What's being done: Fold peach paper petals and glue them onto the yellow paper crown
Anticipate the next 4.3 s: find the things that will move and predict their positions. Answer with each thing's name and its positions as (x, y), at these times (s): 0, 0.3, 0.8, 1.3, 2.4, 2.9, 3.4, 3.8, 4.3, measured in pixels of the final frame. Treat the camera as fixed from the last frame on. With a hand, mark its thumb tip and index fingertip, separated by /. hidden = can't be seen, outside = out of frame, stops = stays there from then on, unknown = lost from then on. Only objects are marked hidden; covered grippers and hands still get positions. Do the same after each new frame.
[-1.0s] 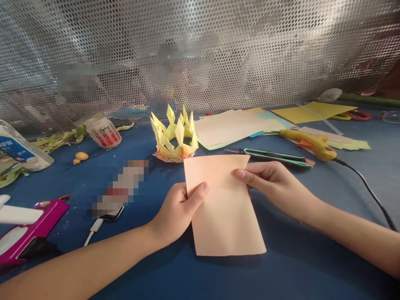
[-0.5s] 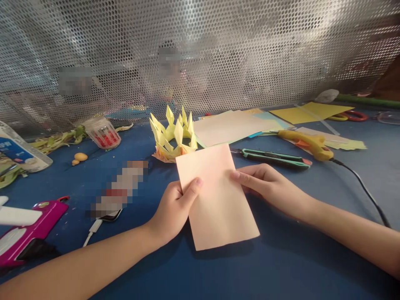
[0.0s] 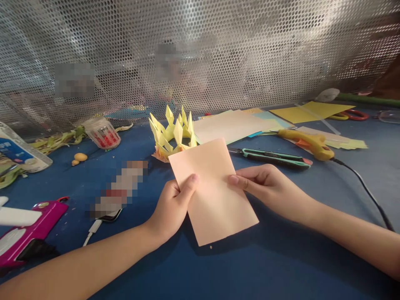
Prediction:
peach paper sheet: (212, 193) (211, 190) (205, 184) (202, 179) (236, 212) (230, 209) (235, 211) (238, 206) (237, 206)
teal and black utility knife: (274, 157) (274, 157) (274, 157) (274, 157) (266, 156) (279, 141) outside outside (386, 224)
left hand: (199, 173)/(198, 200) (197, 171)/(199, 194) (190, 168)/(195, 188) (188, 167)/(197, 180) (234, 249)/(243, 237) (236, 249)/(233, 230) (237, 223)/(248, 195) (249, 200)/(244, 183) (245, 195)/(243, 183)
right hand: (226, 181)/(228, 198) (227, 181)/(233, 202) (226, 179)/(231, 201) (227, 177)/(218, 181) (258, 163)/(263, 156) (276, 153)/(290, 143) outside outside (361, 238)/(364, 212)

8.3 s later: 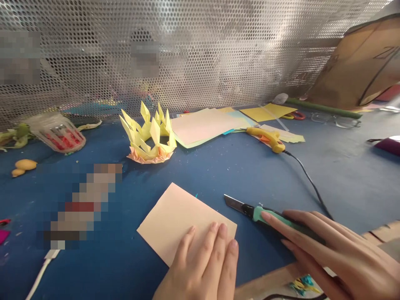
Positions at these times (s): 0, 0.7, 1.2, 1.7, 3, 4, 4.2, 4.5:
peach paper sheet: (186, 231) (191, 222) (181, 206) (169, 196) (188, 192) (184, 196) stops
teal and black utility knife: (281, 223) (304, 210) (300, 189) (230, 151) (226, 185) (232, 180) stops
left hand: (222, 268)/(234, 244) (174, 213)/(178, 236) (158, 189)/(159, 222) (148, 174)/(149, 205) (176, 201)/(200, 220) (203, 217)/(205, 185) (206, 209)/(209, 183) (206, 204)/(205, 178)
right hand: (297, 243)/(267, 213) (318, 233)/(296, 197) (279, 170)/(264, 169) (217, 146)/(216, 149) (229, 179)/(220, 177) (230, 190)/(224, 180) (230, 187)/(223, 181) (231, 186)/(223, 181)

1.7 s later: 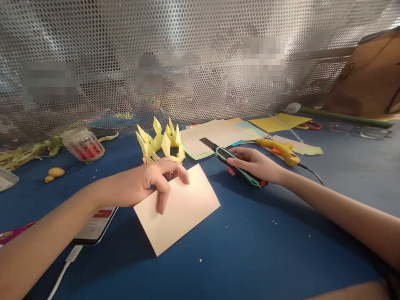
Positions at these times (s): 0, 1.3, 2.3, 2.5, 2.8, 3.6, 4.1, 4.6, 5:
peach paper sheet: (177, 208) (195, 206) (192, 208) stops
teal and black utility knife: (238, 164) (234, 199) (241, 194) (239, 194) (240, 193) (245, 196) (244, 195) (244, 198) (245, 199)
left hand: (159, 186)/(159, 216) (184, 214)/(207, 235) (211, 232)/(213, 199) (214, 224)/(217, 196) (213, 218)/(212, 191) (203, 192)/(199, 210) (202, 192)/(200, 207) (203, 195)/(199, 210) (201, 195)/(201, 208)
right hand: (225, 160)/(224, 162) (237, 193)/(228, 191) (238, 205)/(233, 194) (238, 202)/(231, 195) (240, 201)/(232, 195) (245, 205)/(236, 200) (244, 206)/(232, 199) (243, 203)/(221, 200) (240, 206)/(222, 199)

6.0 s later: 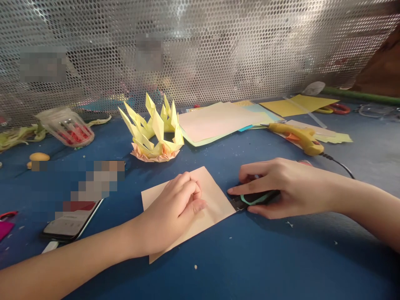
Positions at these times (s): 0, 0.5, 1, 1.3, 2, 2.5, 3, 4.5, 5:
peach paper sheet: (186, 211) (187, 211) (188, 212) (188, 210) (185, 222) (185, 226) stops
teal and black utility knife: (258, 197) (260, 198) (259, 198) (258, 197) (257, 180) (252, 173) (259, 177) (263, 185) (266, 190)
left hand: (203, 196)/(195, 209) (209, 192)/(191, 213) (213, 207)/(225, 198) (215, 217)/(226, 195) (222, 234)/(225, 192) (220, 222)/(229, 196) (221, 223)/(232, 197) (219, 220)/(229, 195) unknown
right hand: (252, 205)/(229, 198) (253, 205)/(230, 196) (252, 206)/(230, 198) (248, 204)/(228, 193) (246, 200)/(230, 191) (244, 195)/(226, 186) (247, 196)/(230, 188) (248, 204)/(231, 198) (252, 207)/(236, 201)

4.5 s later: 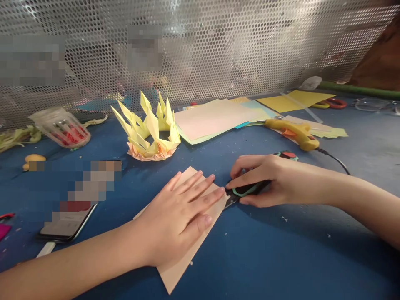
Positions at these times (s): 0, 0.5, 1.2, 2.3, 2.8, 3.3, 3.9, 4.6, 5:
teal and black utility knife: (258, 181) (261, 186) (254, 187) (239, 199) (238, 203) (236, 205) (237, 212) (234, 217) (233, 218)
right hand: (242, 200)/(226, 194) (247, 202)/(231, 197) (240, 204)/(223, 199) (230, 218)/(212, 210) (227, 221)/(211, 214) (224, 225)/(212, 216) (222, 231)/(209, 223) (219, 236)/(200, 221) (220, 237)/(197, 224)

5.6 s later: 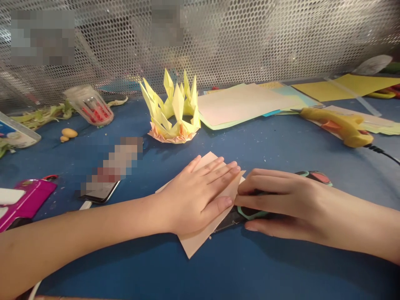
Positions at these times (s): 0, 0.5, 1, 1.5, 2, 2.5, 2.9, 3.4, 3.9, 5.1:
peach paper sheet: (200, 200) (200, 200) (205, 201) (205, 202) (217, 213) (234, 149) (247, 163) (242, 177) (235, 193) (215, 240)
teal and black utility knife: (271, 205) (271, 206) (299, 133) (323, 146) stops
right hand: (249, 223)/(222, 206) (252, 223)/(229, 209) (269, 137)/(263, 129) (253, 205)/(239, 189) (254, 193)/(233, 187) (276, 139)/(289, 162) (277, 144)/(269, 116) (278, 161)/(255, 170) (263, 195)/(251, 206) (216, 190)/(216, 187)

